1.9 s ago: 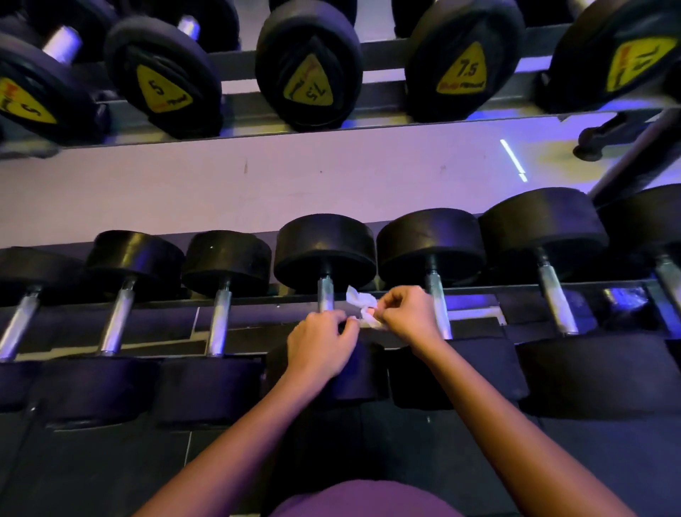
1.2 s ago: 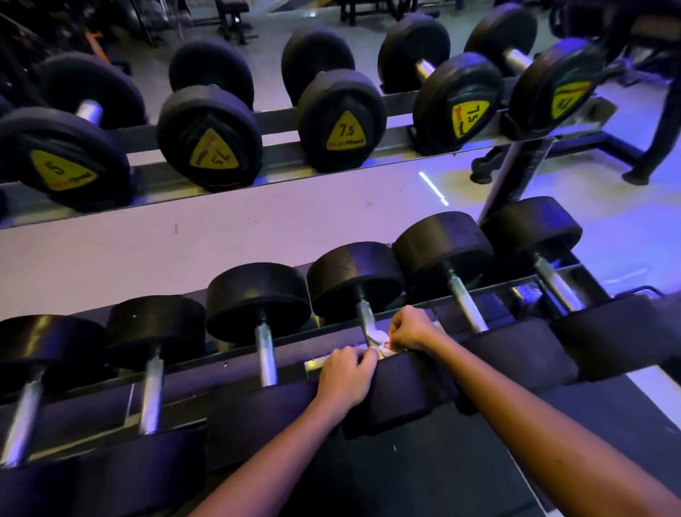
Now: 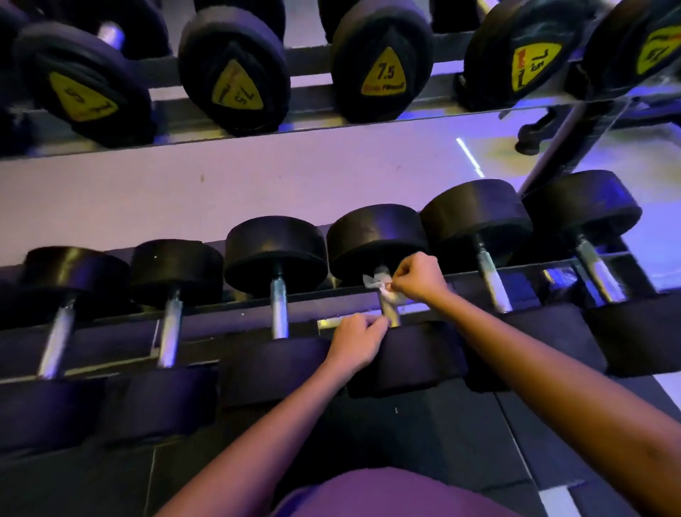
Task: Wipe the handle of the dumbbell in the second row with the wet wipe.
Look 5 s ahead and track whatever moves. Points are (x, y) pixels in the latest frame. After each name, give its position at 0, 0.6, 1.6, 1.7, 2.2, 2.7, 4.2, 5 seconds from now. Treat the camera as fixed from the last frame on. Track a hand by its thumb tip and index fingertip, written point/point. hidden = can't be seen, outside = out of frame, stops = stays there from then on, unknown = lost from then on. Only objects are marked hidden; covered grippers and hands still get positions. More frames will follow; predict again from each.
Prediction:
white wet wipe: (381, 286) (385, 282) (387, 303) (386, 304) (386, 282) (387, 279) (384, 282) (385, 296)
left hand: (385, 315)/(379, 340) (399, 305)/(386, 329) (398, 305)/(385, 318) (398, 305)/(384, 319) (398, 304)/(381, 319) (400, 306)/(387, 325) (401, 308)/(391, 327) (399, 309)/(390, 330)
right hand: (393, 286)/(394, 284) (392, 281)/(394, 280) (405, 309)/(402, 307) (407, 312)/(406, 312) (393, 284)/(395, 281) (395, 284)/(397, 283) (390, 282)/(396, 278) (392, 299)/(398, 295)

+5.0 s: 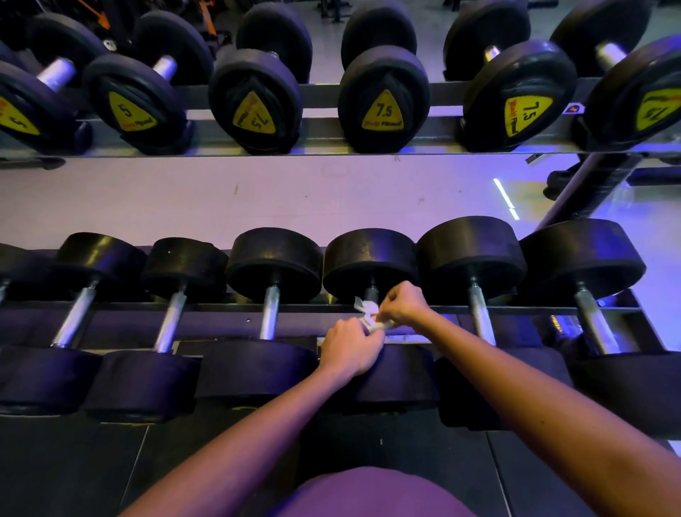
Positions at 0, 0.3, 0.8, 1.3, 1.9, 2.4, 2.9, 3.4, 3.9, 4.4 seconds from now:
white wet wipe: (369, 316) (370, 320) (368, 321) (369, 294) (369, 329) (367, 299) (366, 315) (368, 324) (368, 297) (369, 296)
right hand: (376, 320)/(383, 317) (384, 325)/(385, 326) (383, 330)/(386, 331) (374, 296)/(383, 294) (380, 331)/(387, 334) (373, 302)/(379, 300) (375, 318)/(380, 314) (379, 327)/(385, 328) (373, 292)/(381, 294) (377, 297)/(382, 296)

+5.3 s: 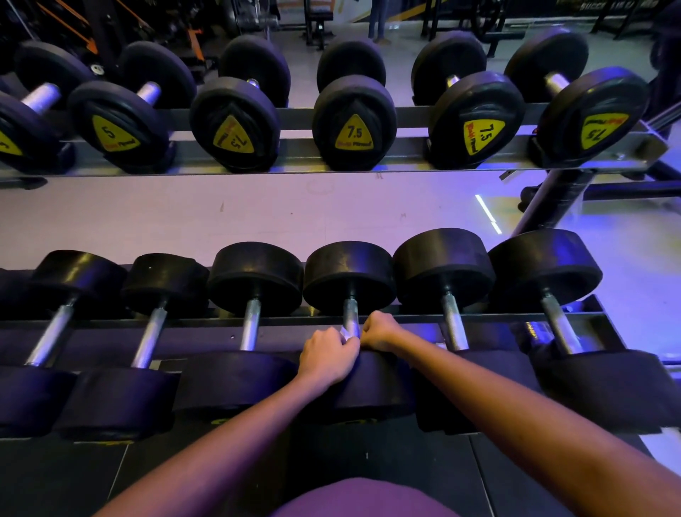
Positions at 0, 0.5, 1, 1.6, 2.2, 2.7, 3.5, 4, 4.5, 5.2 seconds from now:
white wet wipe: (348, 334) (349, 324) (347, 327) (345, 313) (350, 310) (353, 335) (439, 311) (461, 329) (453, 316) (447, 306)
left hand: (350, 336)/(342, 352) (352, 334)/(341, 352) (351, 336)/(342, 347) (353, 333)/(343, 344) (356, 336)/(347, 353) (356, 336)/(340, 358) (449, 334)/(443, 356) (470, 334)/(467, 357) (478, 333)/(464, 359) (474, 335)/(461, 358)
right hand: (352, 340)/(370, 339) (361, 335)/(365, 334) (358, 330)/(362, 333) (350, 319)/(360, 318) (355, 311)/(364, 311) (373, 350)/(366, 349) (448, 314)/(456, 312) (469, 337)/(471, 334) (455, 308)/(461, 305) (457, 298)/(458, 295)

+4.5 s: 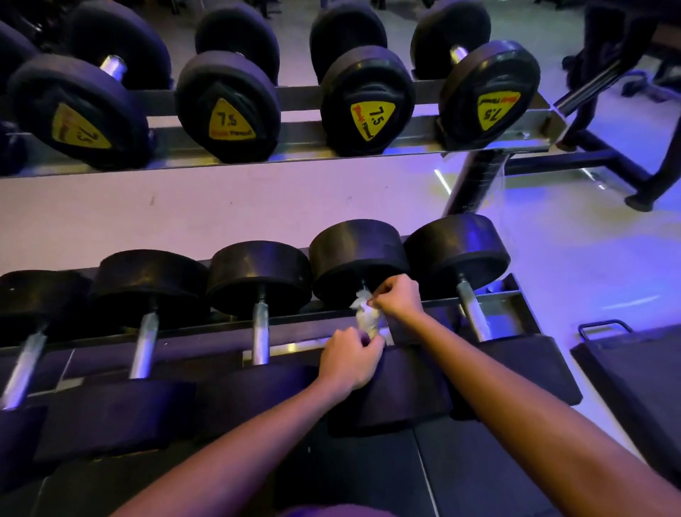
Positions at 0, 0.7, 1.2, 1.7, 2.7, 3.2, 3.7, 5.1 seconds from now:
white wet wipe: (366, 312) (361, 302) (367, 323) (373, 340) (367, 302) (368, 326) (362, 305) (365, 305)
right hand: (368, 304)/(375, 300) (370, 293)/(372, 290) (378, 323)/(379, 319) (383, 346)/(383, 342) (379, 306)/(376, 297) (382, 342)/(386, 338) (366, 296)/(370, 297) (372, 296)/(375, 295)

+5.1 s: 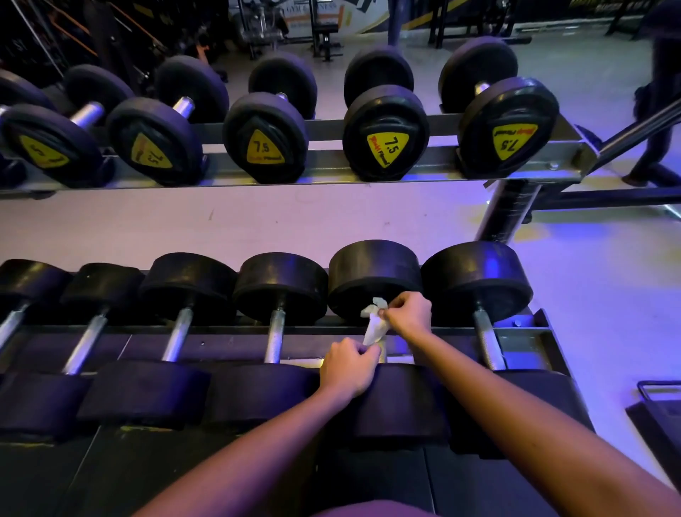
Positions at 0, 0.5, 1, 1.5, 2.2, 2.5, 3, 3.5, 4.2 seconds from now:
white wet wipe: (375, 321) (372, 323) (372, 324) (376, 352) (374, 350) (379, 328) (375, 348) (455, 319) (479, 327)
left hand: (374, 345)/(367, 372) (374, 345)/(368, 370) (375, 344)/(369, 368) (373, 346)/(365, 370) (373, 347)/(363, 372) (372, 345)/(366, 371) (373, 347)/(364, 372) (470, 349)/(458, 367) (504, 357)/(488, 385)
right hand: (382, 314)/(385, 313) (378, 315)/(382, 314) (384, 315)/(386, 312) (385, 355)/(393, 354) (387, 358)/(389, 354) (387, 329)/(391, 324) (390, 362)/(391, 359) (470, 329)/(474, 323) (486, 322)/(488, 318)

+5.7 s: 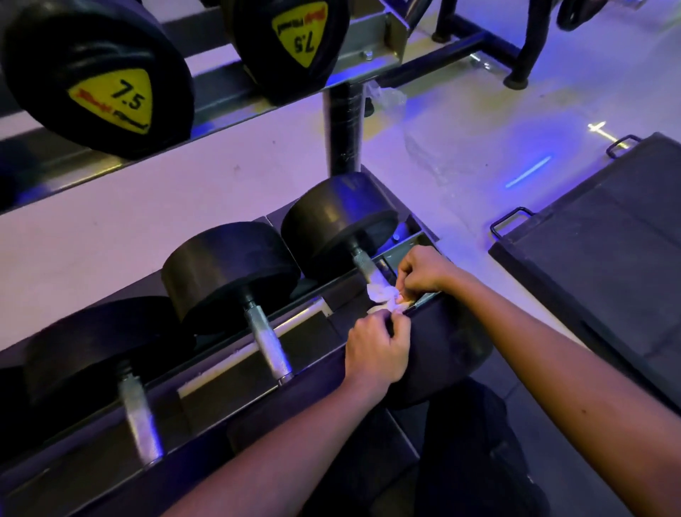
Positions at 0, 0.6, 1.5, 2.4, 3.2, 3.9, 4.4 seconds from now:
white wet wipe: (387, 297) (383, 298) (381, 295) (386, 304) (381, 283) (380, 297) (360, 272)
left hand: (398, 311)/(398, 332) (394, 306)/(392, 336) (393, 307)/(390, 327) (396, 312)/(394, 317) (392, 307)/(392, 315) (379, 311)/(390, 322) (378, 310)/(390, 319)
right hand: (412, 292)/(401, 295) (396, 285)/(395, 286) (392, 283)/(396, 282) (402, 302)/(404, 302) (387, 273)/(388, 273) (390, 296)/(396, 290) (371, 262)/(366, 256)

